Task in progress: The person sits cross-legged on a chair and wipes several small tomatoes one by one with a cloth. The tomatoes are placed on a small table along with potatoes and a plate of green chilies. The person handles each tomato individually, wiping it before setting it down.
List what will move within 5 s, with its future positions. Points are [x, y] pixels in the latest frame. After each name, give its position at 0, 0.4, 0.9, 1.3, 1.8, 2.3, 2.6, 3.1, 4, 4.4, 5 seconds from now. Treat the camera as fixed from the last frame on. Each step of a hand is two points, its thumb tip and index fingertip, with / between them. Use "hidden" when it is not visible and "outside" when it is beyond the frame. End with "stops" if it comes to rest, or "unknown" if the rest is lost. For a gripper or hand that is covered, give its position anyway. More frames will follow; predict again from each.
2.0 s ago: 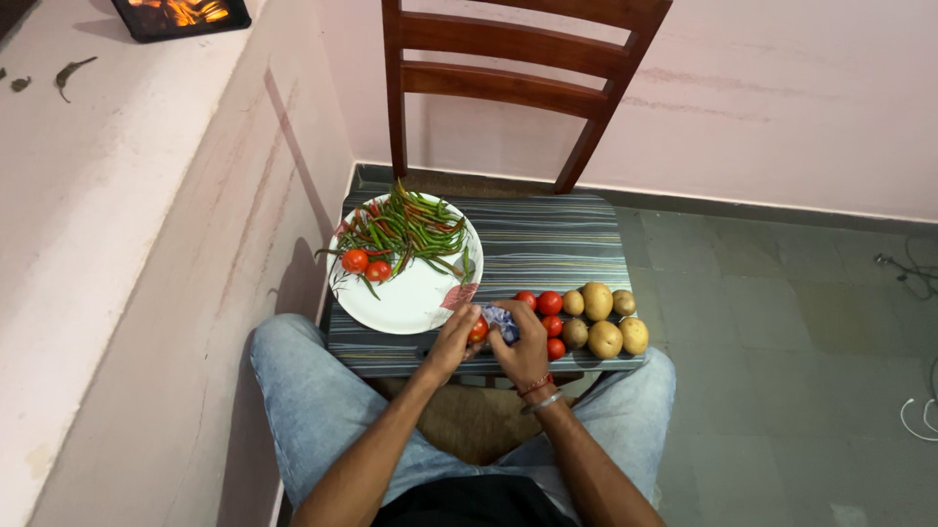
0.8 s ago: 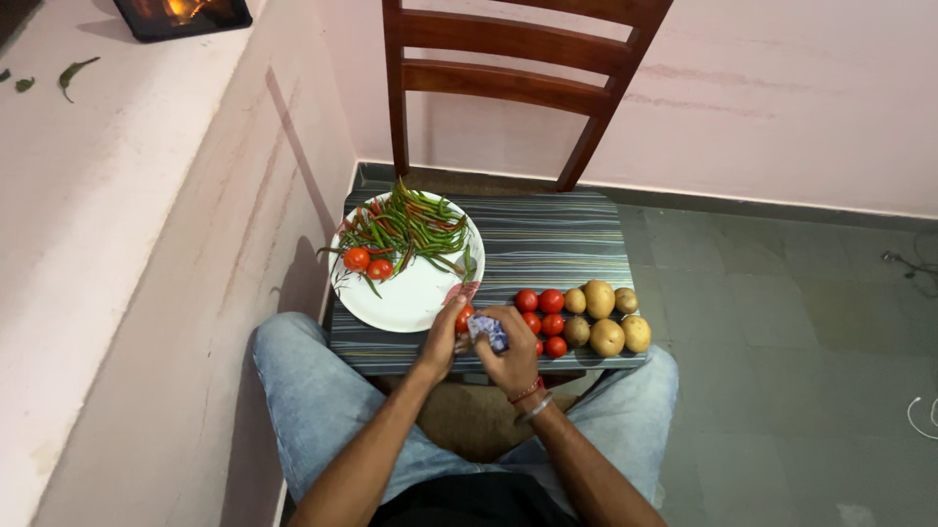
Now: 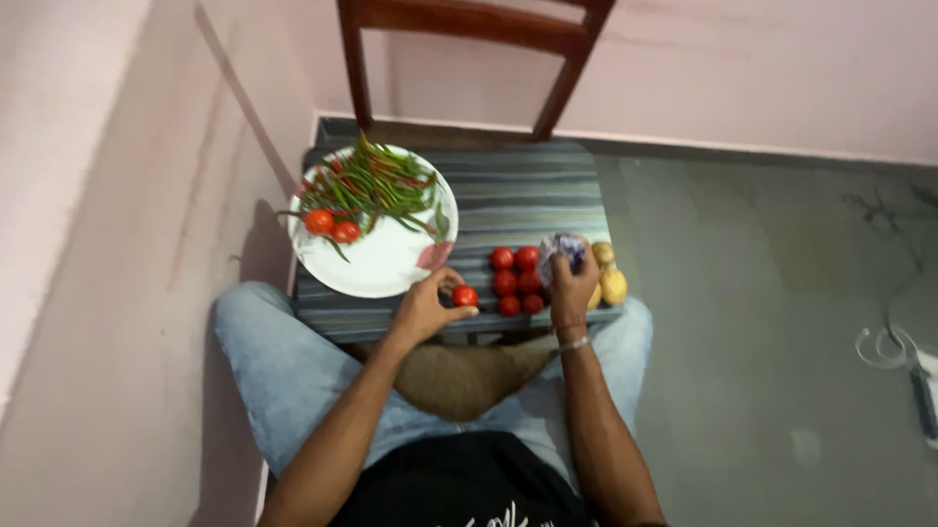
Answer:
small red tomato: [465, 296] [482, 301] [483, 263] [482, 261] [480, 271] stops
orange-red tomato: [319, 221] [319, 221] [319, 221] [319, 221] [319, 221] [319, 221] [319, 221] [318, 232] [454, 286] [449, 286] [444, 289]
blue and white patterned cloth: [563, 256] [570, 247] [569, 253] [570, 253] [570, 259] [573, 261] [570, 263] [567, 266] [480, 294] [475, 297] [472, 300]
left hand: [474, 310]/[460, 283] [485, 317]/[475, 289] [486, 276]/[475, 248] [487, 277]/[479, 249] [488, 292]/[480, 242] [386, 238]/[362, 213] [363, 237]/[328, 216] [334, 233]/[305, 226] [438, 266]/[460, 287] [437, 264]/[457, 289] [436, 264]/[452, 295]
right hand: [558, 252]/[562, 240] [568, 243]/[575, 229] [566, 250]/[573, 235] [566, 249]/[571, 234] [567, 255]/[569, 243] [569, 257]/[572, 247] [566, 260]/[570, 249] [564, 263]/[571, 247] [472, 297]/[475, 273] [467, 300]/[469, 277] [466, 303]/[468, 283]

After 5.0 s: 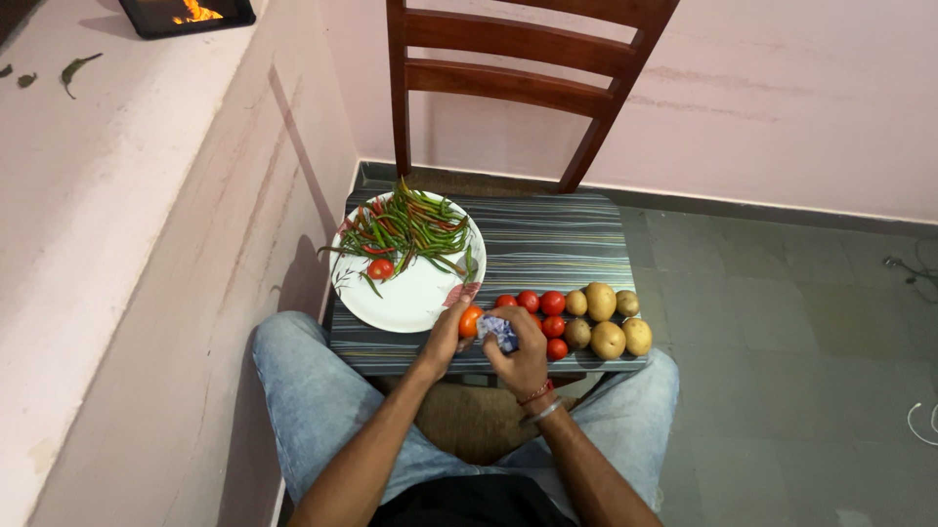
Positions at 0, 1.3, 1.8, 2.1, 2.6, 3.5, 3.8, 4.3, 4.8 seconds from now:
orange-red tomato: [469, 321] [471, 315] [488, 323] [484, 314] [485, 326] [479, 321] [478, 313] [477, 321] [477, 321]
left hand: [463, 296]/[476, 327] [461, 293]/[482, 305] [484, 305]/[492, 316] [478, 302]/[486, 312] [480, 306]/[493, 328] [469, 300]/[486, 332] stops

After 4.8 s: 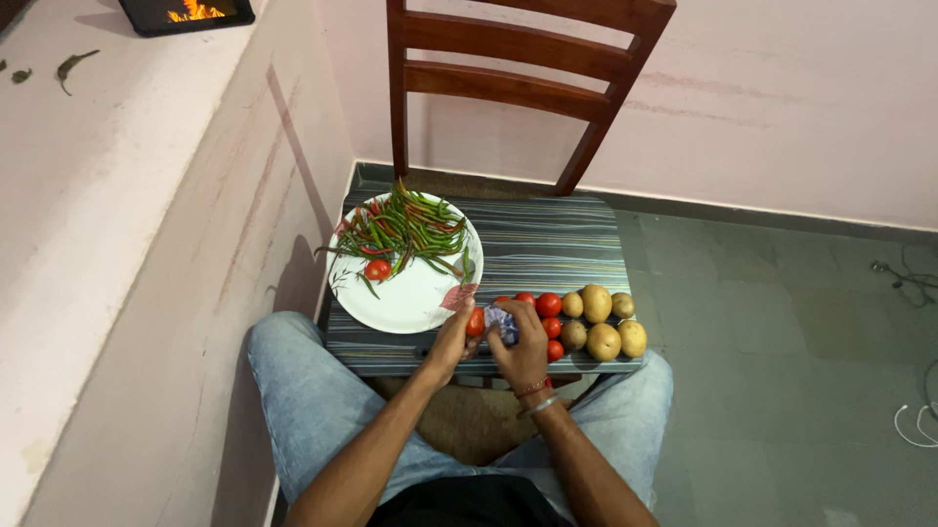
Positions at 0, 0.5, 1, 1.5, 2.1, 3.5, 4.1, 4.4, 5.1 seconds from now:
blue and white patterned cloth: [500, 322] [482, 342] [501, 320] [486, 339] [497, 330] [486, 339] [489, 338] [499, 328] [487, 335]
left hand: [465, 299]/[477, 334] [462, 299]/[485, 319] [469, 303]/[480, 331] [470, 303]/[481, 315] [464, 300]/[473, 321] [469, 303]/[477, 327] [462, 301]/[478, 324] stops
right hand: [494, 325]/[497, 305] [474, 346]/[475, 322] [495, 324]/[500, 303] [476, 342]/[481, 320] [492, 333]/[494, 311] [480, 342]/[480, 320] [481, 341]/[482, 319] [491, 334]/[493, 311] [477, 340]/[481, 317]

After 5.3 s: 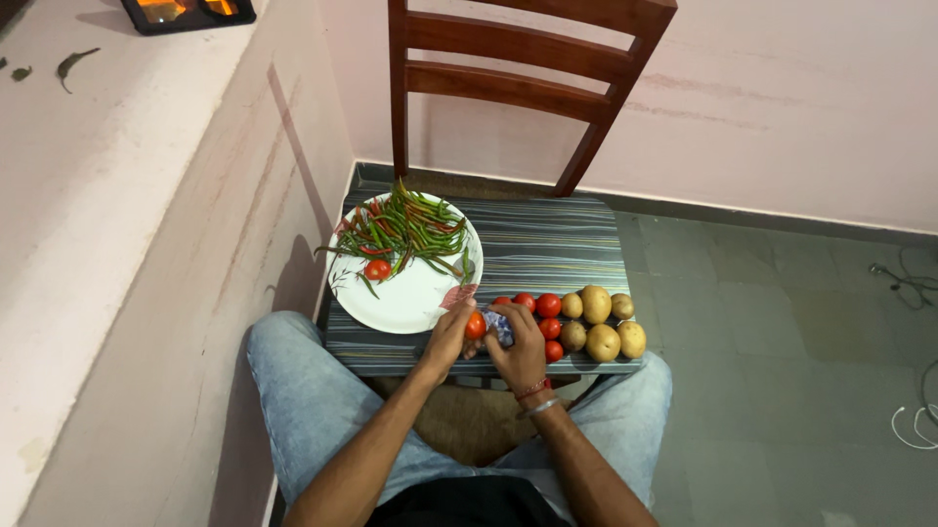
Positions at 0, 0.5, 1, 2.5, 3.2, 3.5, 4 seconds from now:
blue and white patterned cloth: [498, 326] [479, 337] [496, 331] [494, 335] [503, 329] [482, 342] [496, 335]
left hand: [468, 303]/[480, 323] [454, 291]/[472, 321] [472, 300]/[479, 306] [468, 304]/[481, 322] [472, 305]/[489, 309] [466, 299]/[482, 305] [465, 298]/[480, 323]
right hand: [490, 331]/[494, 309] [469, 345]/[471, 321] [488, 333]/[490, 312] [487, 337]/[489, 317] [493, 331]/[496, 311] [473, 346]/[476, 324] [488, 336]/[491, 315]

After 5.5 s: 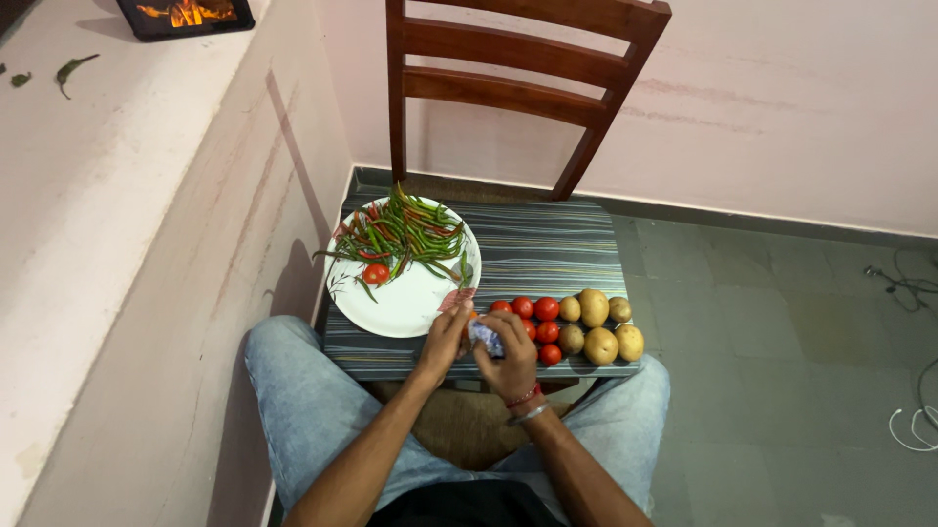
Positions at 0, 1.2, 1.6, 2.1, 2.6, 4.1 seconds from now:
blue and white patterned cloth: [487, 338] [479, 344] [502, 327] [483, 340] [504, 324] [497, 329]
right hand: [479, 340]/[482, 320] [470, 348]/[473, 326] [493, 329]/[497, 310] [475, 342]/[479, 321] [497, 325]/[500, 305] [488, 330]/[492, 310]

